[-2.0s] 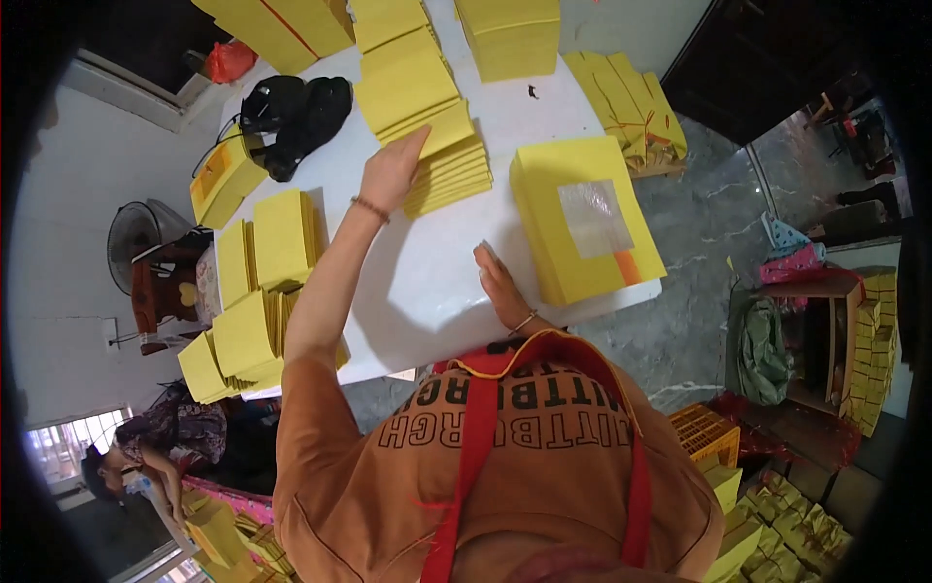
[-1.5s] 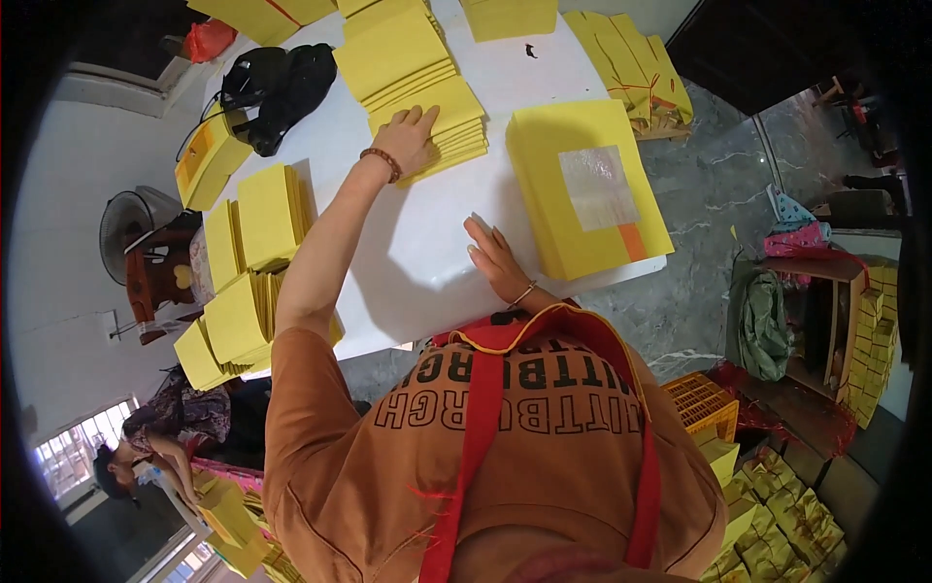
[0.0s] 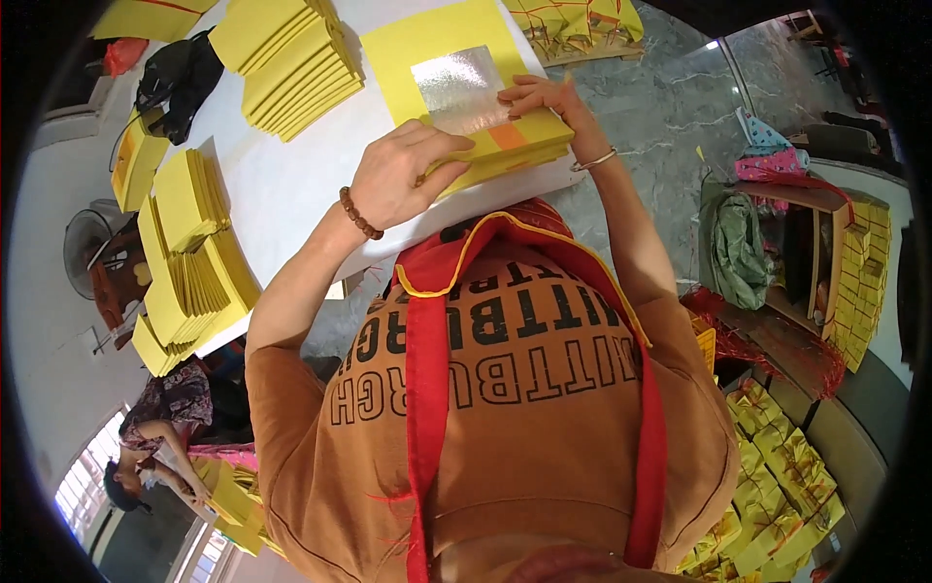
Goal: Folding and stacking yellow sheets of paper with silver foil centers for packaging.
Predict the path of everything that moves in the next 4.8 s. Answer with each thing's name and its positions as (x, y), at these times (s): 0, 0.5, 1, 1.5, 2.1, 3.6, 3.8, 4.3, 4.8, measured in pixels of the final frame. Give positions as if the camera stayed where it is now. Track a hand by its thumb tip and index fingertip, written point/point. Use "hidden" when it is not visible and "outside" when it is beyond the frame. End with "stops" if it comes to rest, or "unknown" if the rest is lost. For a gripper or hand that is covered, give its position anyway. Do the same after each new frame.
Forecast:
bunch of yellow foil sheets folded into a packet: (454, 80) (453, 77) (453, 79) (455, 79) (456, 84) (333, 196) stops
left hand: (460, 167)/(463, 147) (449, 149)/(447, 149) (444, 136)/(447, 145) (443, 135)/(445, 143) (415, 143)/(435, 120) (304, 214)/(306, 217) (304, 212)/(306, 220) (307, 210)/(306, 219) (304, 215)/(291, 215)
right hand: (562, 82)/(514, 113) (563, 83)/(513, 112) (571, 82)/(511, 93) (562, 84)/(514, 85) (527, 115)/(505, 89) (363, 201)/(360, 169) (364, 200)/(364, 171) (360, 194)/(362, 166) (360, 193)/(362, 167)

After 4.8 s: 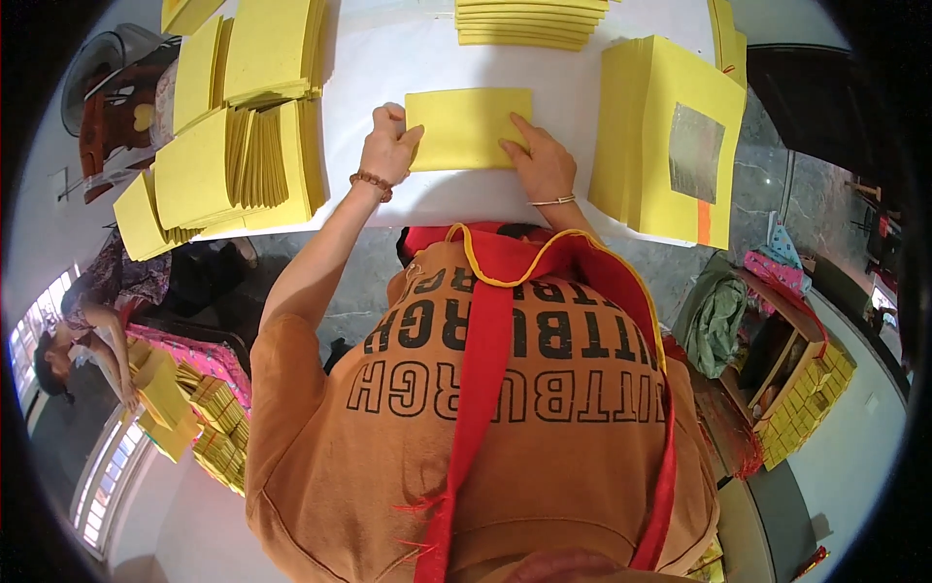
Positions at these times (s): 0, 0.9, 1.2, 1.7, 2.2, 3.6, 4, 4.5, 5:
bunch of yellow foil sheets folded into a packet: (469, 128) (464, 128) (469, 127) (466, 121) (465, 123) outside outside stops
left hand: (421, 130)/(400, 121) (493, 161)/(502, 119) (488, 167)/(498, 131) (465, 150)/(459, 97) (462, 173)/(469, 112) outside outside (487, 1)/outside (488, 4)/outside
right hand: (505, 144)/(515, 117) (501, 153)/(509, 127) (456, 160)/(466, 116) (452, 154)/(471, 112) (471, 152)/(503, 108) outside outside (562, 10)/outside (556, 15)/outside

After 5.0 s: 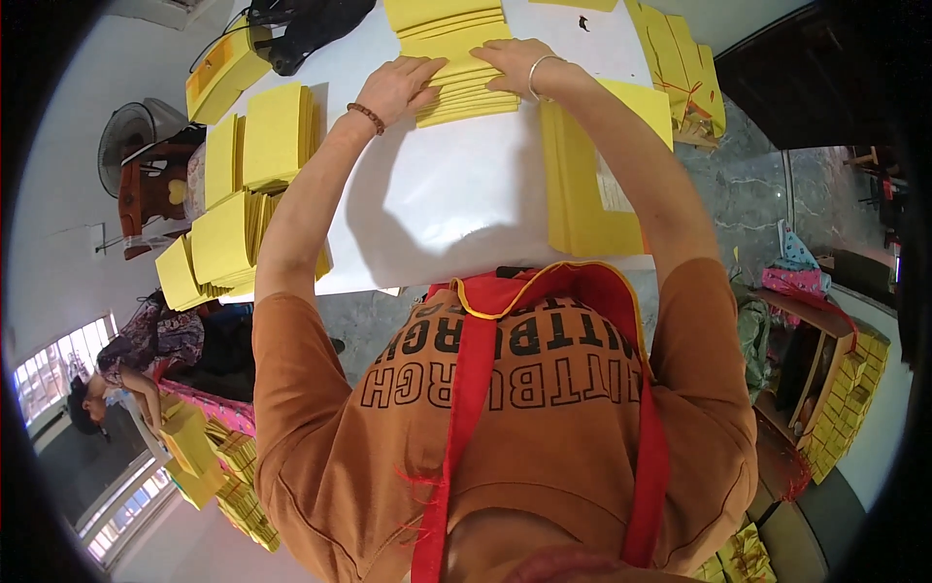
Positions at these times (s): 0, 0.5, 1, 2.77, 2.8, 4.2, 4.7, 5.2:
stack of folded yellow paper packets: (465, 87) (465, 87) (465, 87) (461, 78) (456, 80) (445, 160) (424, 130) (423, 154)
left hand: (433, 88)/(441, 61) (430, 94)/(443, 62) (434, 103)/(448, 58) (432, 69)/(427, 89) (428, 72)/(429, 91) (419, 203)/(416, 142) (418, 172)/(392, 119) (428, 203)/(396, 138)
right hand: (492, 83)/(477, 53) (489, 84)/(476, 54) (482, 81)/(472, 59) (479, 62)/(491, 58) (474, 62)/(487, 57) (462, 198)/(482, 149) (451, 176)/(458, 150) (485, 122)/(454, 106)

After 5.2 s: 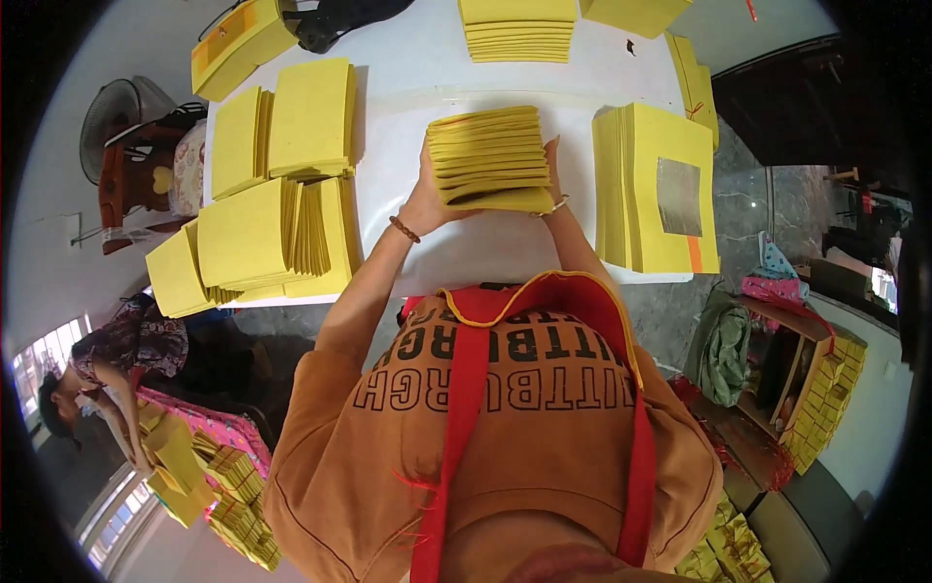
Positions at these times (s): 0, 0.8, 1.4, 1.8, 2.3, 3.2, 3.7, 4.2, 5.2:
stack of folded yellow paper packets: (489, 157) (490, 156) (504, 165) (499, 160) (498, 156) (474, 142) (465, 139) (478, 152) (501, 135)
left hand: (478, 208)/(448, 136) (480, 201)/(457, 143) (487, 209)/(470, 139) (475, 195)/(466, 122) (477, 205)/(470, 89) (431, 175)/(424, 111) (423, 167)/(418, 118) (451, 192)/(436, 137) (479, 164)/(469, 91)
right hand: (559, 134)/(516, 111) (490, 222)/(537, 127) (501, 185)/(530, 142) (490, 191)/(526, 137) (491, 187)/(522, 134) (538, 207)/(571, 115) (494, 203)/(562, 111) (497, 187)/(524, 139) (506, 193)/(547, 109)

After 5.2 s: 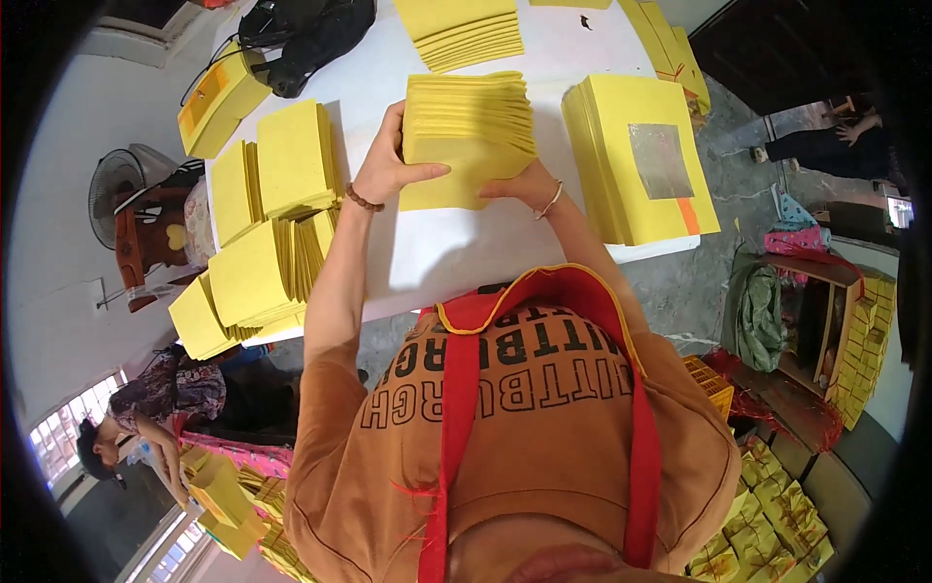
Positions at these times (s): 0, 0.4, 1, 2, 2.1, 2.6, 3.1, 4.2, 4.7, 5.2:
stack of folded yellow paper packets: (466, 138) (455, 145) (467, 144) (441, 138) (448, 141) (463, 160) (452, 132) (439, 133) (466, 94) (481, 84)
left hand: (448, 171)/(426, 104) (454, 197)/(451, 161) (460, 190)/(448, 156) (424, 189)/(397, 148) (428, 196)/(395, 144) (445, 205)/(430, 157) (416, 134)/(419, 144) (402, 124)/(389, 130) (431, 90)/(418, 95) (447, 73)/(421, 81)
right hand: (479, 193)/(510, 102) (467, 191)/(495, 103) (472, 191)/(494, 125) (495, 187)/(540, 88) (491, 192)/(530, 90) (488, 193)/(488, 135) (478, 126)/(503, 128) (460, 122)/(479, 134) (487, 77)/(504, 98) (510, 56)/(510, 75)

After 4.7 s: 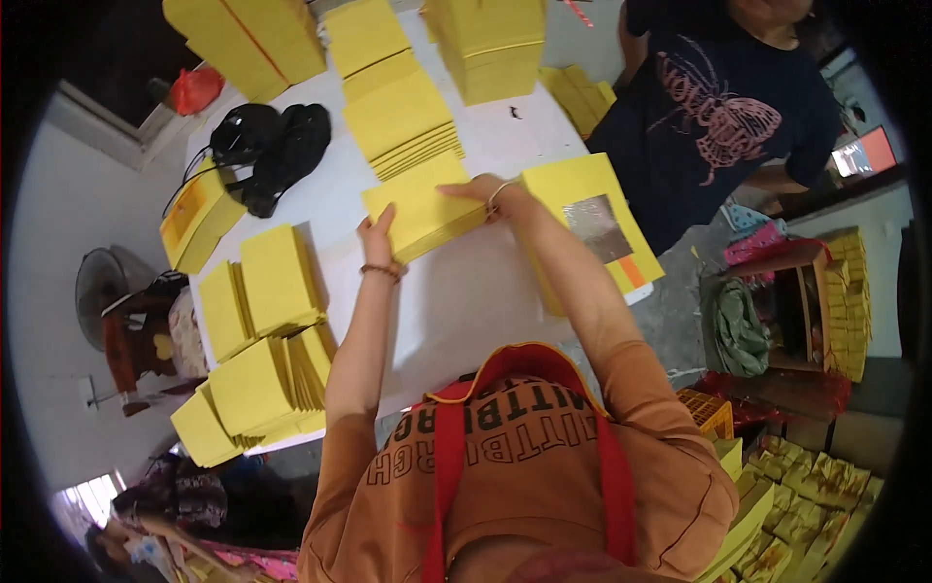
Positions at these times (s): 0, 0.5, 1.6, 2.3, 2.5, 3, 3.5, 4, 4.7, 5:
stack of folded yellow paper packets: (424, 206) (435, 191) (431, 185) stops
left hand: (393, 205)/(381, 210) (405, 186)/(382, 195) (408, 193)/(390, 179) (494, 235)/(489, 220) (527, 247)/(510, 228) (528, 229)/(515, 210) (592, 268)/(581, 240) (612, 284)/(607, 279) (599, 271)/(597, 275) (599, 266)/(595, 267)
right hand: (440, 189)/(457, 205) (457, 162)/(459, 179) (430, 184)/(429, 157) (654, 202)/(623, 195) (624, 217)/(595, 215) (625, 193)/(597, 180) (645, 228)/(618, 227) (652, 228)/(620, 251) (647, 233)/(619, 245) (621, 253)/(611, 236)

